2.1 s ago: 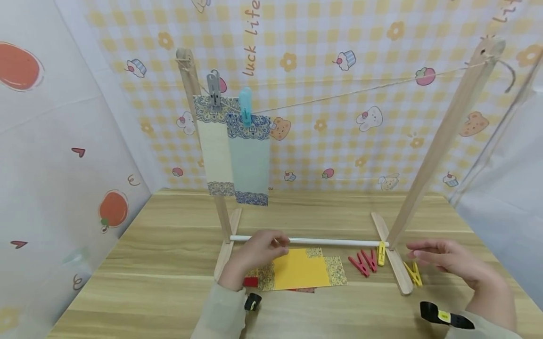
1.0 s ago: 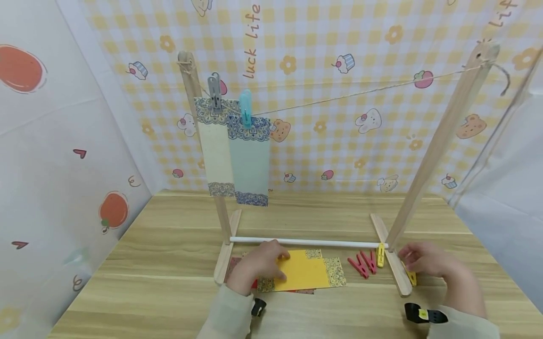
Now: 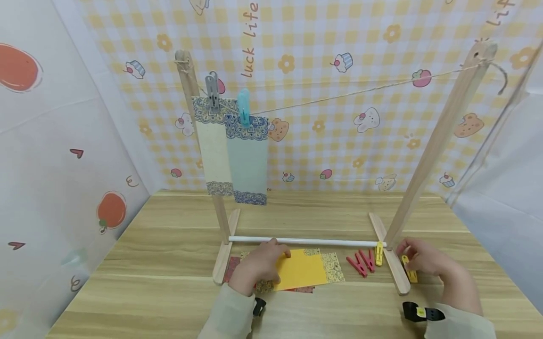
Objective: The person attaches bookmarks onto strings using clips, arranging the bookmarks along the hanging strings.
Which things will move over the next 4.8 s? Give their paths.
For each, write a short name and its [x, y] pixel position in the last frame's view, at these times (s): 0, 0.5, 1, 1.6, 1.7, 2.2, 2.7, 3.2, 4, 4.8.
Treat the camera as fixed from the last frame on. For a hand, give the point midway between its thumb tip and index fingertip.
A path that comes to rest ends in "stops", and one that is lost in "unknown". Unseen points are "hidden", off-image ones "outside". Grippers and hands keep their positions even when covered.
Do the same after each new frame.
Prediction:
yellow bookmark with patterned ends: [300, 271] [300, 271] [301, 270] [299, 270] [299, 268] [300, 263] [301, 254] [301, 247] [299, 230] [288, 203]
yellow clothespin: [410, 269] [411, 266] [411, 265] [406, 245] [406, 243] [407, 233] [414, 230] [409, 230] [371, 221] [342, 194]
left hand: [282, 273] [281, 273] [282, 270] [285, 267] [287, 266] [287, 262] [285, 256] [281, 252] [278, 238] [264, 217]
right hand: [402, 262] [406, 258] [404, 258] [402, 247] [404, 244] [407, 236] [411, 231] [403, 229] [365, 221] [336, 193]

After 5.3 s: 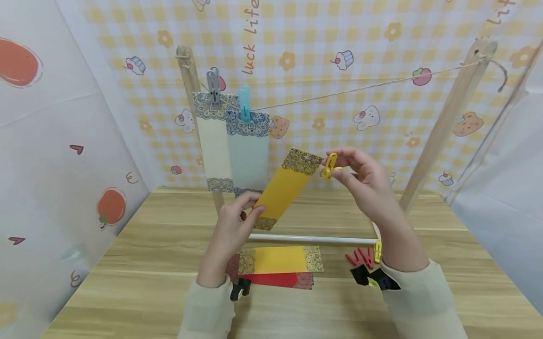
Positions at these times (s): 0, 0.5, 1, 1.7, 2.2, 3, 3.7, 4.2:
yellow bookmark with patterned ends: [283, 190] [286, 179] [285, 170] [282, 166] [283, 165] [284, 165] stops
yellow clothespin: [330, 167] [319, 139] [303, 109] [294, 92] [291, 97] [290, 111] stops
left hand: [263, 206] [268, 198] [268, 191] [266, 185] [268, 185] [269, 184] [265, 188] [261, 192]
right hand: [327, 162] [319, 133] [302, 101] [291, 78] [285, 83] [282, 100] [287, 100] [304, 98]

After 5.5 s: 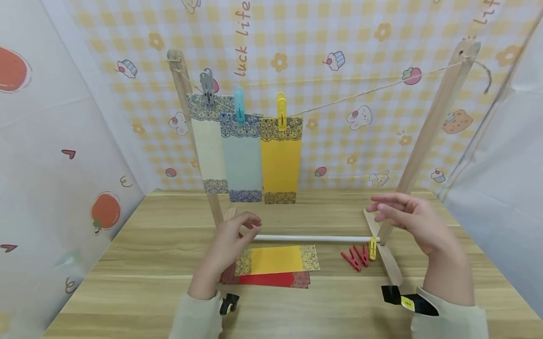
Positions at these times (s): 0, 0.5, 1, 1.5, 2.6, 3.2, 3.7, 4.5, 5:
yellow clothespin: [372, 249] [372, 249] [372, 249] [371, 248] [365, 249] [366, 250] [367, 246] [368, 232] [366, 222]
left hand: [257, 227] [270, 240] [270, 248] [265, 255] [266, 264] [266, 265] [269, 262] [270, 256] [270, 255]
right hand: [373, 204] [376, 234] [377, 248] [372, 254] [365, 253] [365, 251] [364, 244] [364, 226] [363, 213]

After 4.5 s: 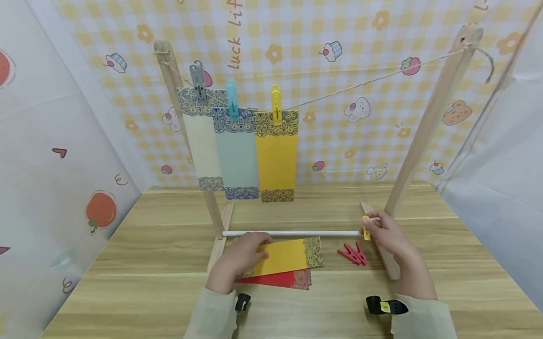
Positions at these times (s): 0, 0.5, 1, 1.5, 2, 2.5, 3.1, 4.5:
yellow bookmark with patterned ends: [281, 256] [282, 256] [283, 254] [287, 250] [291, 243] [295, 230] [299, 208] [302, 172]
yellow clothespin: [367, 228] [365, 218] [363, 215] [363, 211] [356, 206] [349, 186] [346, 149] [324, 93]
left hand: [268, 253] [268, 252] [268, 252] [269, 249] [271, 245] [272, 233] [274, 216] [281, 190]
right hand: [363, 220] [362, 208] [359, 207] [356, 206] [350, 201] [346, 184] [344, 147] [320, 86]

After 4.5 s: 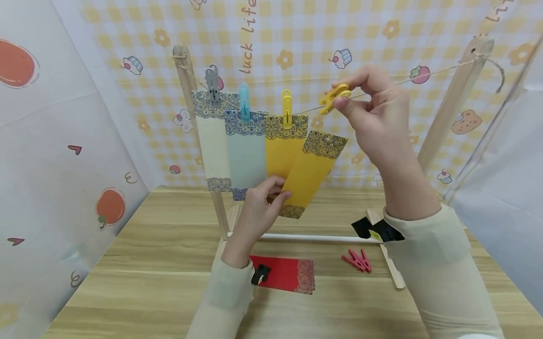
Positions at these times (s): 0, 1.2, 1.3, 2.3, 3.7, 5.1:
yellow bookmark with patterned ends: [310, 175] [315, 165] [315, 165] [318, 163] [323, 160] [323, 160]
yellow clothespin: [333, 99] [334, 109] [334, 110] [331, 110] [326, 107] [326, 107]
left hand: [288, 193] [296, 185] [296, 184] [295, 190] [293, 233] [293, 261]
right hand: [331, 92] [328, 101] [327, 103] [325, 100] [367, 195] [345, 252]

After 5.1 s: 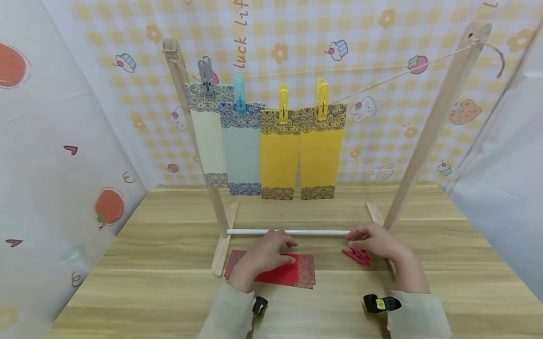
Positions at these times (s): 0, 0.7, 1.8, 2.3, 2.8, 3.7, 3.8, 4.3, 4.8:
red bookmark with patterned ends: [273, 271] [274, 271] [274, 269] [274, 268] [274, 268] [275, 266] [276, 267] [279, 265] [282, 264]
red clothespin: [354, 255] [349, 253] [349, 243] [348, 241] [345, 235] [348, 220] [349, 218] [354, 211] [353, 209]
left hand: [293, 256] [291, 266] [291, 269] [292, 267] [291, 267] [293, 262] [293, 262] [296, 260] [298, 255]
right hand: [345, 246] [346, 261] [344, 253] [342, 244] [336, 237] [342, 221] [345, 220] [347, 211] [349, 205]

